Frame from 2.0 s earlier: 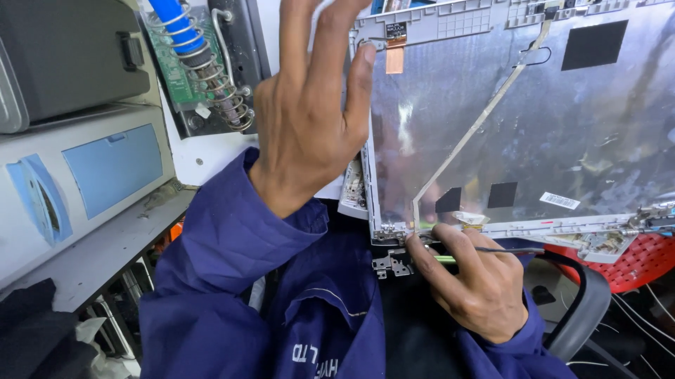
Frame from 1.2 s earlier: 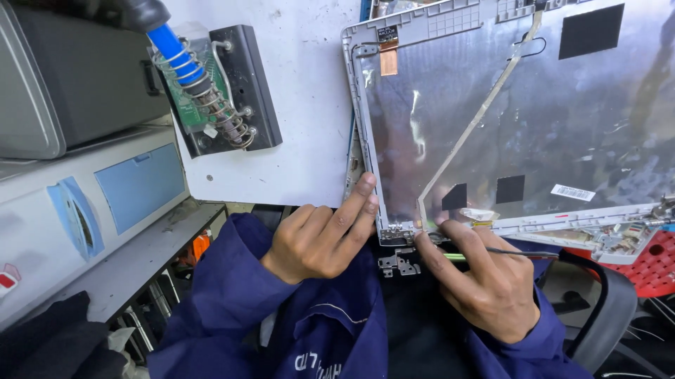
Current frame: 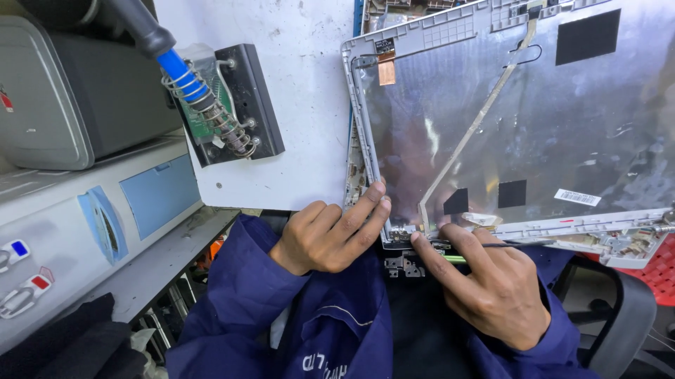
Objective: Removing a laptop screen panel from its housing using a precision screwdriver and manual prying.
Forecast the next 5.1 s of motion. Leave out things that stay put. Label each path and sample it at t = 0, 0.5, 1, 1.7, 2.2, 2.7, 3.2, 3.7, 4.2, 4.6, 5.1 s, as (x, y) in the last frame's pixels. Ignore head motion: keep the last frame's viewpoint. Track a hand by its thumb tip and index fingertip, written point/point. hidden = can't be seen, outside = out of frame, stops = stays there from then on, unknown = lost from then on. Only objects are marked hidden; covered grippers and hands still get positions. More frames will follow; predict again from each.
silver laptop screen housing: (530, 120) (546, 128) (545, 125) (539, 130) (536, 128) (534, 127) (531, 127) (520, 140) (504, 178) (498, 189) (503, 182)
green precision screwdriver: (456, 259) (457, 260) (459, 259) (474, 278) (457, 284) (461, 274) (465, 263) (448, 256) (466, 260) (471, 269) (439, 312)
black display cable with connector: (504, 245) (500, 241) (499, 242) (455, 240) (463, 203) (427, 186) (443, 204) (461, 223) (438, 244) (439, 253) (421, 285)
metal laptop hinge bracket: (403, 253) (403, 252) (404, 252) (405, 255) (405, 256) (407, 252) (404, 256) (397, 260) (404, 262) stops
left hand: (380, 210)/(387, 202) (372, 102)/(368, 66) (356, 109)/(374, 62) (361, 108)/(374, 54) (355, 110)/(374, 49) (353, 106)/(373, 50) (350, 108)/(370, 52) (370, 131)/(381, 93) (394, 255)/(395, 237) (404, 269)/(398, 239) (407, 264)/(396, 236)
right hand: (455, 257)/(415, 237) (469, 262)/(418, 234) (458, 257)/(419, 235) (497, 258)/(464, 248) (478, 263)/(443, 249) (443, 237)/(410, 226) (480, 239)/(455, 236) (481, 246)/(434, 227) (451, 240)/(445, 233) (457, 252)/(456, 250) (438, 298)/(421, 295)

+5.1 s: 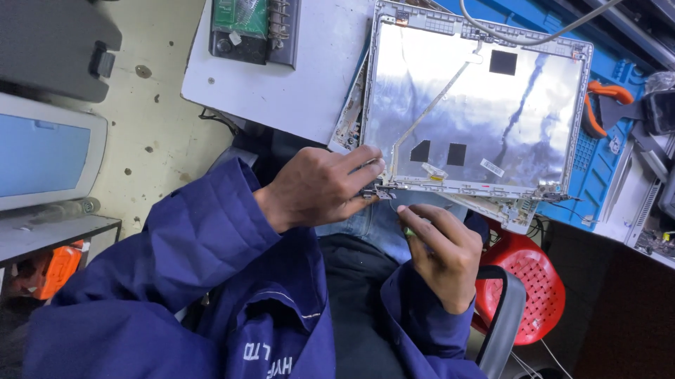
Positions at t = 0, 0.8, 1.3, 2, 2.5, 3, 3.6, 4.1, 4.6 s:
silver laptop screen housing: (475, 109) (478, 105) (491, 109) (501, 119) (504, 117) (504, 115) (503, 101) (498, 97) (497, 98)
green precision screwdriver: (409, 231) (464, 202) (409, 192) (411, 194) (414, 198) (418, 197) (415, 200) (420, 199) (420, 206)
black display cable with connector: (394, 208) (427, 207) (421, 213) (413, 222) stops
metal laptop hinge bracket: (382, 189) (385, 185) (384, 185) (384, 185) (388, 186) (391, 186) (392, 177) stops
left hand: (382, 195)/(378, 167) (368, 175)/(381, 165) (374, 183)/(383, 169) (399, 38)/(398, 20) (389, 42)/(402, 18) (389, 46)/(396, 25) (403, 84)/(410, 62) (369, 163)/(384, 154) (370, 163)/(382, 160)
right hand: (408, 219)/(396, 213) (462, 178)/(447, 169) (412, 186)/(400, 175) (418, 191)/(411, 176) (421, 192)/(414, 178) (431, 189)/(419, 183) (421, 182)/(415, 176) stops

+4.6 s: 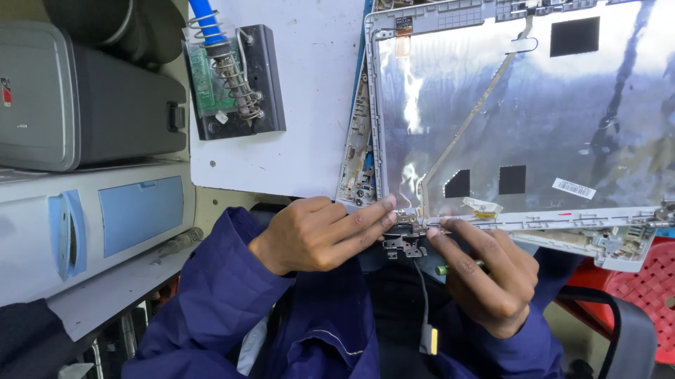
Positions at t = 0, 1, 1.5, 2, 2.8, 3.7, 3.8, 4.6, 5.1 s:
silver laptop screen housing: (540, 114) (526, 121) (524, 124) (521, 128) (521, 127) (528, 126) (529, 126) (534, 119) (534, 118)
green precision screwdriver: (444, 270) (436, 295) (463, 273) (491, 250) (492, 238) (457, 247) (457, 247) (456, 294) hidden
black display cable with connector: (425, 295) (408, 279) (462, 255) (471, 226) (465, 224) (400, 176) stops
metal laptop hinge bracket: (404, 237) (402, 250) (395, 254) (393, 254) (398, 255) (399, 248) (399, 247) (405, 237) (400, 235)
left hand: (378, 221)/(392, 215) (389, 233)/(398, 210) (384, 241)/(393, 213) (388, 247)/(395, 218) (394, 245)/(399, 216) (390, 215)/(395, 204) (387, 215)/(397, 204) (382, 221)/(396, 210) (378, 218)/(397, 217)
right hand: (448, 239)/(431, 234) (424, 284)/(422, 265) (479, 276)/(460, 259) (476, 211)/(471, 212) (457, 223)/(455, 199) (451, 241)/(445, 223) (457, 235)/(445, 221) (466, 281)/(439, 258) (436, 242)/(417, 234)

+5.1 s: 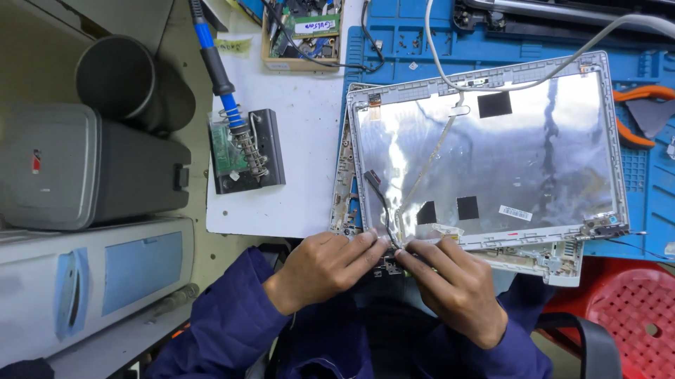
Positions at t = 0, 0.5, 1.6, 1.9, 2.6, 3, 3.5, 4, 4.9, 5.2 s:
green precision screwdriver: hidden hidden (437, 289) (464, 296) (479, 286) (443, 258) (425, 254) (418, 253) (393, 262) (393, 259)
black display cable with connector: (385, 208) (385, 208) (385, 208) (385, 208) (386, 226) (379, 212) (377, 205) stops
left hand: (368, 244)/(383, 242) (381, 218)/(388, 188) (358, 129)/(365, 114) (346, 136)/(364, 109) (345, 180)/(383, 176) (364, 228)/(371, 225) (360, 241)/(372, 241) (364, 237)/(368, 239) (357, 237)/(365, 238) (357, 235)/(363, 240)
right hand: (415, 258)/(400, 253) (409, 252)/(403, 252) (450, 264)/(420, 258) (433, 272)/(435, 259) (501, 315)/(461, 277) (434, 271)/(440, 248) (411, 252)/(416, 242) (404, 248)/(411, 240) (380, 267)/(391, 254) (375, 262)/(392, 250)

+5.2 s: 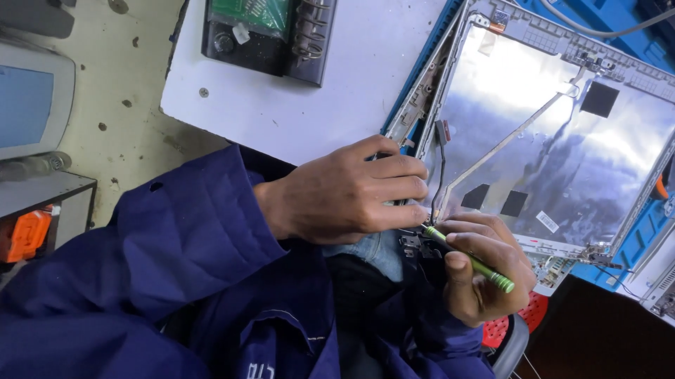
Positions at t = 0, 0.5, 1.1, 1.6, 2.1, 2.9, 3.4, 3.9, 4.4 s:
green precision screwdriver: (466, 256) (462, 254) (456, 249) (454, 252) (448, 236) (440, 241) (459, 268) (456, 260) (453, 253)
left hand: (417, 205)/(415, 212) (418, 208)/(399, 216) (414, 207)/(394, 216) (412, 205)/(388, 218) (415, 205)/(391, 216) (416, 207)/(395, 218) (412, 209)/(393, 218) (411, 209)/(403, 213) (414, 210)/(403, 214)
right hand: (452, 256)/(454, 238) (445, 250)/(449, 236) (454, 256)/(490, 242) (447, 253)/(486, 255) (432, 259)/(479, 245) (431, 248)/(475, 245) (436, 262)/(462, 254) (449, 265)/(445, 256) (424, 246)/(452, 244)

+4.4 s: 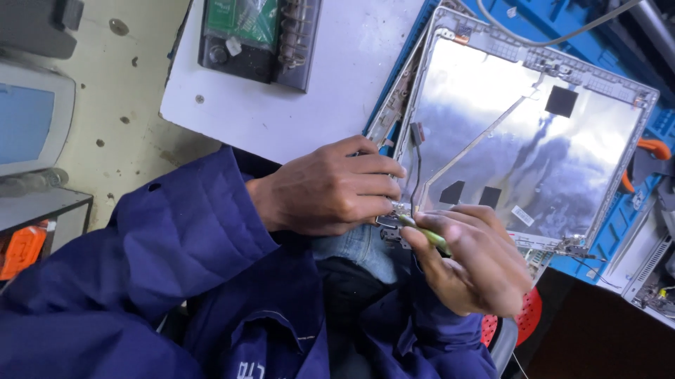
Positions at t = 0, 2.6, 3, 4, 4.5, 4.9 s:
green precision screwdriver: (427, 234) hidden hidden hidden (559, 321) (542, 290)
left hand: (393, 199)/(384, 205) outside outside outside (490, 180)/(515, 183) (419, 207)/(435, 207)
right hand: (402, 229)/(426, 225) (537, 378)/outside (455, 332)/(437, 361) outside (570, 348)/(606, 329) (552, 309)/(559, 281)

